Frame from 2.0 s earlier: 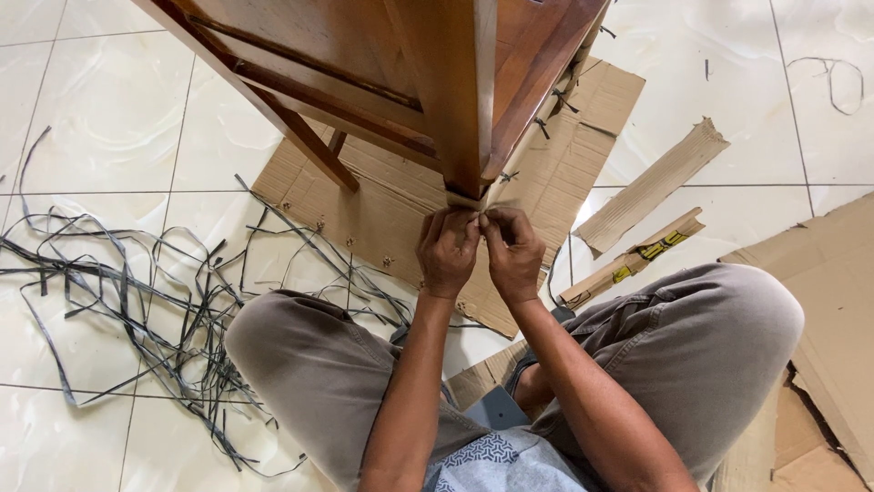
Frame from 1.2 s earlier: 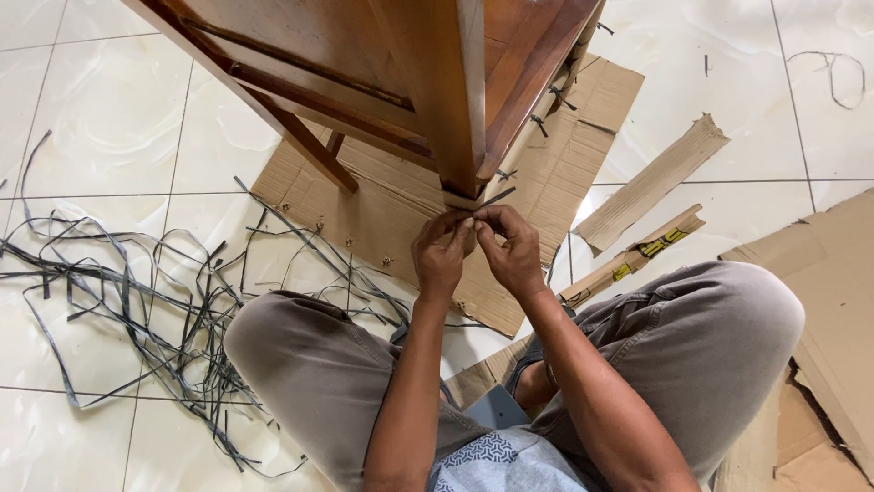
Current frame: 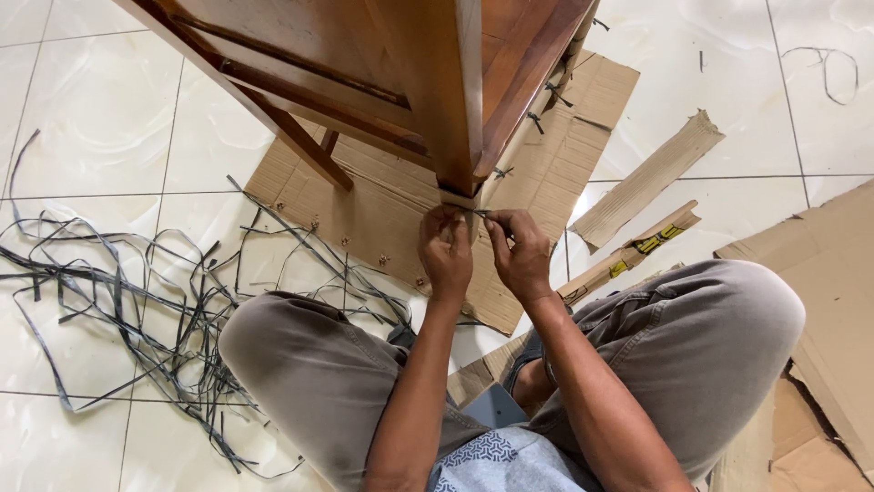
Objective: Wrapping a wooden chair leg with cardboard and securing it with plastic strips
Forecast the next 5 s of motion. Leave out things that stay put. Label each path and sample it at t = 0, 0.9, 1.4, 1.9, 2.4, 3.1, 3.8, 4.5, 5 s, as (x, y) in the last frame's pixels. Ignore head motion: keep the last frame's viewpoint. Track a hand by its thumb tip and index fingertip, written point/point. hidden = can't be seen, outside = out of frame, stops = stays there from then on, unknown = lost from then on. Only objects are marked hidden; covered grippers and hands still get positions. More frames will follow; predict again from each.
long black plastic strip: (548, 267) (548, 267) (531, 264) (506, 228) (462, 266) (518, 225) (481, 272) stops
left hand: (464, 215)/(458, 215) (458, 210)/(448, 208) (474, 240)/(472, 247) (518, 274)/(515, 271) (424, 238)/(430, 242) (438, 260)/(433, 258) (432, 305)/(431, 300) (360, 342)/(342, 336) (362, 336)/(356, 337)
right hand: (490, 221)/(488, 219) (490, 273)/(491, 270) (524, 292)/(541, 282) (521, 242)/(511, 239) (498, 296)/(494, 292) (577, 229)/(579, 228) (473, 281)/(472, 277) (419, 330)/(418, 327) (416, 320)/(416, 318)

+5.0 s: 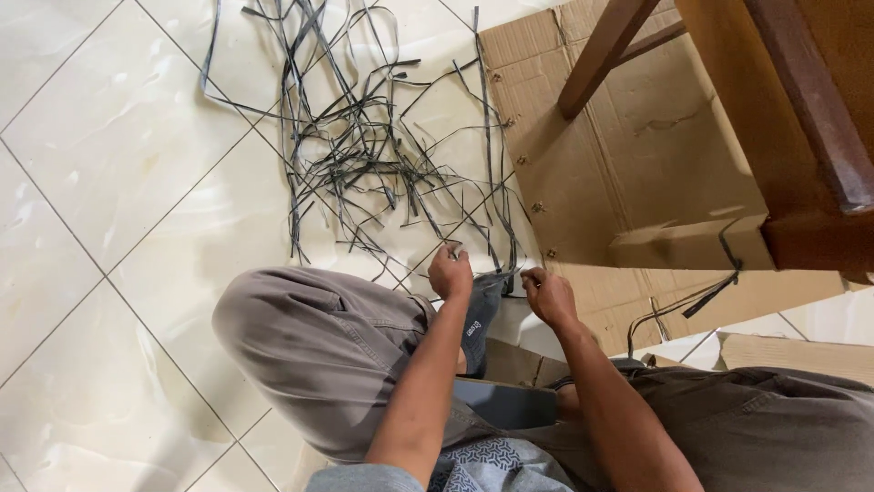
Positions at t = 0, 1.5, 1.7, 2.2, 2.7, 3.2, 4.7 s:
thin black plastic strip: (489, 272) (541, 268) (534, 265) (536, 254) (559, 240) (593, 248) (661, 241)
left hand: (463, 252)/(456, 249) (533, 251)/(529, 250) (524, 244)/(520, 243) (526, 233)/(523, 235) (539, 214)/(537, 218) (539, 201)/(536, 206) (645, 228)/(656, 220)
right hand: (526, 282)/(523, 279) (546, 265)/(541, 269) (542, 272)/(537, 275) (566, 260)/(574, 244) (589, 255)/(578, 261) (652, 290)/(639, 294) (685, 255)/(681, 251)

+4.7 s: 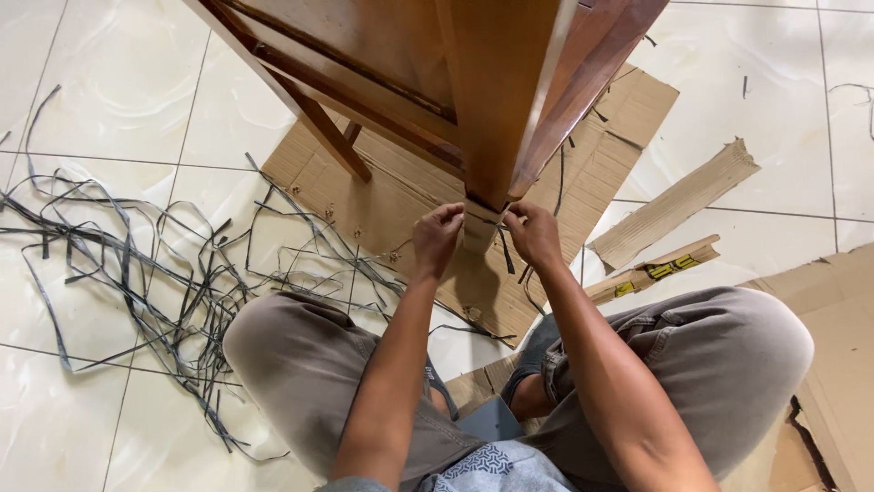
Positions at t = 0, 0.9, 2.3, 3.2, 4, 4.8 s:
thin black plastic strip: (482, 217) (481, 251) (492, 254) (478, 253) (487, 249) (489, 245)
left hand: (462, 217)/(465, 207) (468, 240)/(475, 243) (486, 253)/(482, 255) (477, 253)/(479, 245) stops
right hand: (505, 216)/(504, 214) (495, 250)/(493, 260) (511, 250)/(504, 246) (480, 250)/(485, 253) (493, 240)/(492, 245) (496, 255)/(491, 246)

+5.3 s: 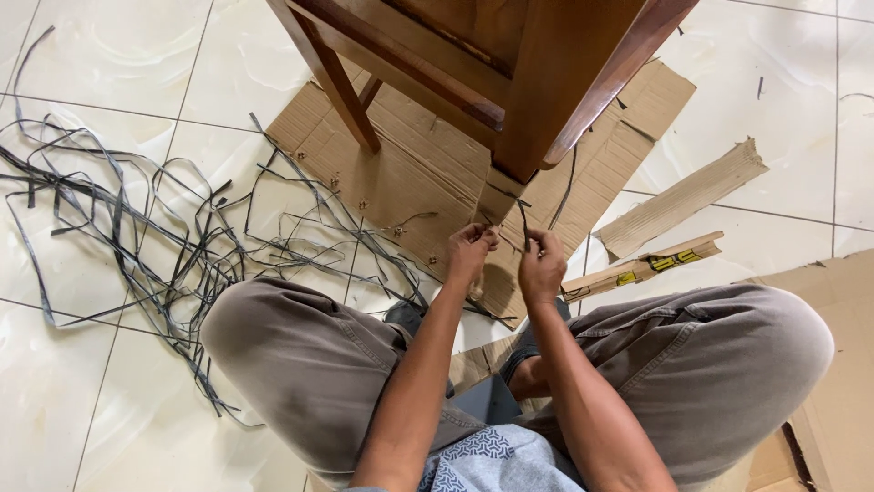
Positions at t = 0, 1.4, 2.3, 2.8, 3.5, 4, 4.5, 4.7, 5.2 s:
right hand: (531, 242)/(526, 234) (506, 238)/(501, 234) (501, 232)/(506, 228) (506, 235)/(502, 227) (508, 232)/(512, 231) (523, 221)/(523, 225) (506, 242)/(502, 238) (512, 243)/(501, 235) (520, 227)/(512, 232)

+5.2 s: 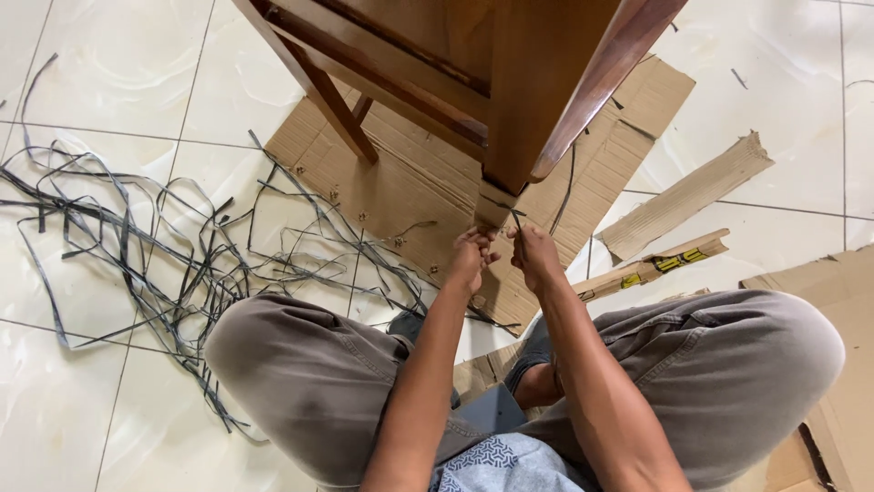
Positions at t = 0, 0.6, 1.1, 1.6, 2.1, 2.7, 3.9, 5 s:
left hand: (486, 242)/(495, 236) (484, 234)/(484, 226) (492, 241)/(496, 232) (507, 244)/(503, 241) (499, 250)/(500, 243) (490, 251)/(501, 249) (494, 230)/(493, 229) (491, 231)/(491, 226)
right hand: (517, 227)/(509, 232) (516, 216)/(507, 221) (518, 231)/(509, 225) (498, 242)/(499, 246) (495, 234)/(503, 233) stops

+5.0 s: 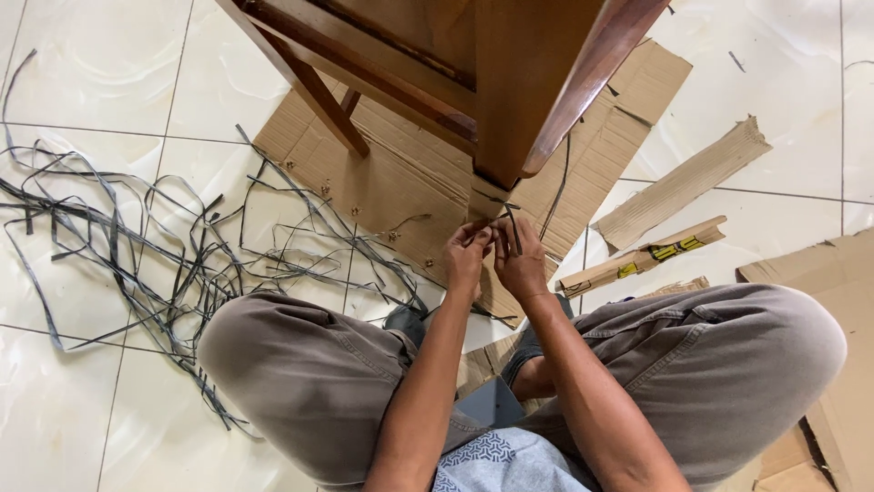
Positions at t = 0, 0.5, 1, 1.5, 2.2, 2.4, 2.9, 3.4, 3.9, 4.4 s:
left hand: (487, 231)/(486, 225) (485, 229)/(485, 225) (488, 228)/(488, 223) (486, 229)/(486, 224) (482, 227)/(476, 221) (491, 229)/(487, 228) (498, 231)/(493, 226) (498, 227)/(494, 221) (492, 241)/(489, 236) (479, 257)/(478, 256)
right hand: (497, 233)/(493, 229) (495, 229)/(494, 226) (497, 227)/(493, 225) (495, 229)/(497, 226) (500, 228)/(505, 233) (497, 235)/(503, 240) (498, 237)/(503, 244) (496, 241)/(501, 246) (494, 254)/(499, 264) (485, 265)/(490, 278)

